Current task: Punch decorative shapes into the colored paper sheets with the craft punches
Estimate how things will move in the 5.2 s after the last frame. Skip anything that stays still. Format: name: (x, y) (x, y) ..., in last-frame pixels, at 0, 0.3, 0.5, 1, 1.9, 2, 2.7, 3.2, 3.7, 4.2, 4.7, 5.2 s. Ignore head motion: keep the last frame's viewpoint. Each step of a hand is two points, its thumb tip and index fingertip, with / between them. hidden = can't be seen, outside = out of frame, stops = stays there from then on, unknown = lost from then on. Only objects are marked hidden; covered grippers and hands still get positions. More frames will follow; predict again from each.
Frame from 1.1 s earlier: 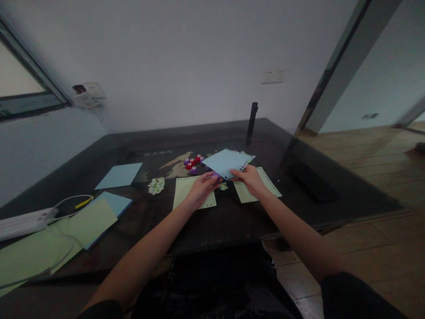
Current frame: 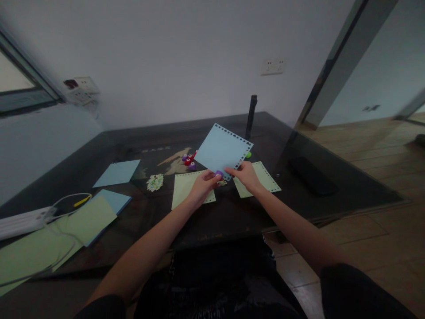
blue paper sheet with punched border: (223, 151) (224, 157) stops

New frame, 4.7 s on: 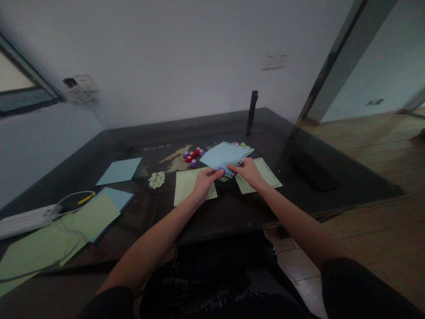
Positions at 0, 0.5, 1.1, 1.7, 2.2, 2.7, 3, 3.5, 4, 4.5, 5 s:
blue paper sheet with punched border: (226, 157) (226, 154) (229, 149) (231, 149) (232, 149) (240, 141) (256, 132) (273, 132) (267, 136) (266, 136) (235, 158)
purple craft punch: (221, 171) (222, 171) (223, 175) (219, 178) (218, 176) (219, 173) (223, 167) (231, 162) (238, 157) (244, 153) (244, 153)
left hand: (224, 172)/(225, 170) (225, 172)/(226, 170) (226, 180)/(225, 170) (217, 184)/(226, 172) (215, 185)/(225, 169) (217, 180)/(222, 170) (220, 174)/(227, 165) (238, 158)/(235, 156) (246, 154)/(245, 154) (229, 146)/(231, 145) (216, 157)/(215, 157)
right hand: (226, 166)/(230, 167) (226, 166)/(229, 167) (229, 163)/(232, 165) (231, 162)/(233, 163) (231, 161)/(233, 162) (239, 151)/(240, 155) (256, 142)/(254, 144) (269, 146)/(268, 148) (265, 148)/(264, 150) (265, 149)/(264, 150) (245, 172)/(243, 170)

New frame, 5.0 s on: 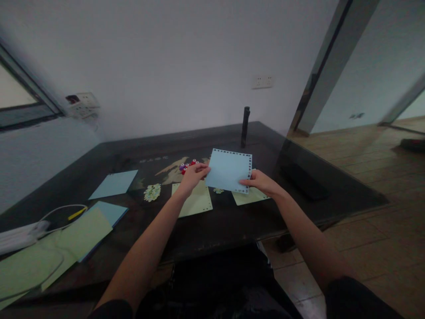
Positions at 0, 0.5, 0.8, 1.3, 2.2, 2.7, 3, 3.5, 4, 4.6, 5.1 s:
blue paper sheet with punched border: (229, 170) (233, 167) (240, 166) (251, 182) (250, 185) (250, 186) stops
left hand: (211, 170)/(210, 169) (214, 171)/(212, 171) (222, 171)/(218, 167) (235, 188)/(236, 188) (234, 190)/(235, 189) (243, 205)/(244, 192) (242, 205)/(245, 196) (241, 204)/(246, 198) (231, 193)/(235, 188) (187, 191)/(183, 182) (187, 191)/(183, 183)
right hand: (239, 184)/(237, 182) (246, 169)/(248, 170) (256, 164)/(256, 163) (263, 178)/(263, 176) (261, 182)/(261, 175) (257, 176)/(255, 170) (240, 175)/(235, 171) (230, 175)/(228, 175) (227, 173)/(224, 172) (202, 188)/(203, 179) (202, 188)/(203, 180)

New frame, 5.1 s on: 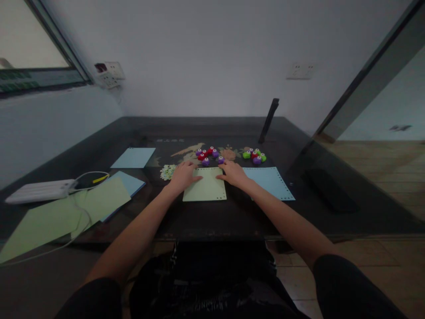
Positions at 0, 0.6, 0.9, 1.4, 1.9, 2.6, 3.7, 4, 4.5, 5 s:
green paper sheet with punched border: (205, 184) (205, 183) (205, 183) (210, 171) (215, 160) (210, 154) (201, 147) (207, 147) (213, 149) (213, 149)
purple craft punch: (220, 160) (220, 160) (220, 160) hidden hidden hidden (231, 157) (238, 166) stops
left hand: (201, 177)/(198, 168) (200, 175)/(198, 166) (200, 175)/(200, 165) (200, 164)/(204, 161) unknown
right hand: (217, 176)/(219, 168) (221, 171)/(220, 169) (220, 169)/(221, 168) (227, 158)/(230, 156) (234, 150)/(235, 151) (229, 155)/(230, 157) (226, 162)/(225, 156) (238, 167)/(237, 160) (240, 169)/(241, 164) (238, 170)/(242, 165)

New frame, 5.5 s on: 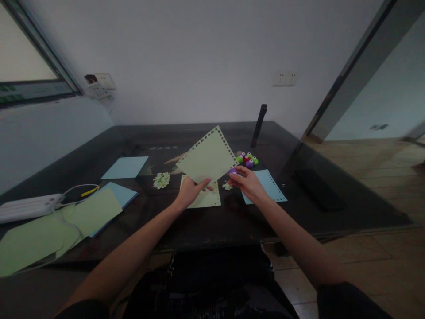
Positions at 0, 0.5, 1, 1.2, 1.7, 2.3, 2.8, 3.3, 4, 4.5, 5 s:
left hand: (211, 180)/(210, 180) (211, 181)/(210, 183) (210, 182)/(210, 185) (210, 182)/(210, 186) (210, 182)/(210, 188) (211, 182)/(210, 188) (211, 183)/(211, 188) (212, 183)/(211, 187) (213, 183)/(213, 189) (212, 180)/(213, 185) (207, 176)/(208, 183)

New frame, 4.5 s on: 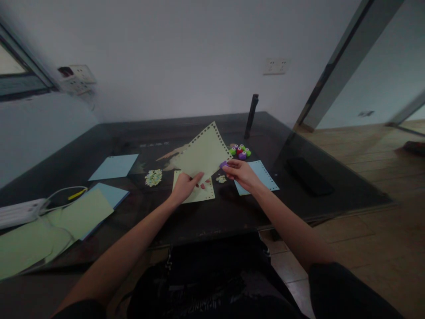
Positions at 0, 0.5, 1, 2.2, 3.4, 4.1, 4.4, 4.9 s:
green paper sheet with punched border: (202, 153) (195, 149) (196, 150) (198, 151) (195, 153) (199, 155) (207, 160) (228, 155)
purple craft punch: (224, 166) (224, 165) (226, 167) (219, 171) (243, 147) hidden hidden hidden
left hand: (204, 174)/(205, 179) (199, 170)/(201, 177) (198, 171)/(199, 177) (198, 171)/(199, 179) (196, 172)/(198, 177) (199, 173)/(200, 179) (203, 176)/(203, 182) (213, 163)/(209, 164)
right hand: (222, 168)/(225, 166) (225, 163)/(221, 164) (227, 159)/(223, 167) (219, 168)/(218, 171) (238, 149)/(240, 149) (232, 150)/(232, 151) (225, 155)/(226, 156) (245, 155)/(247, 154)

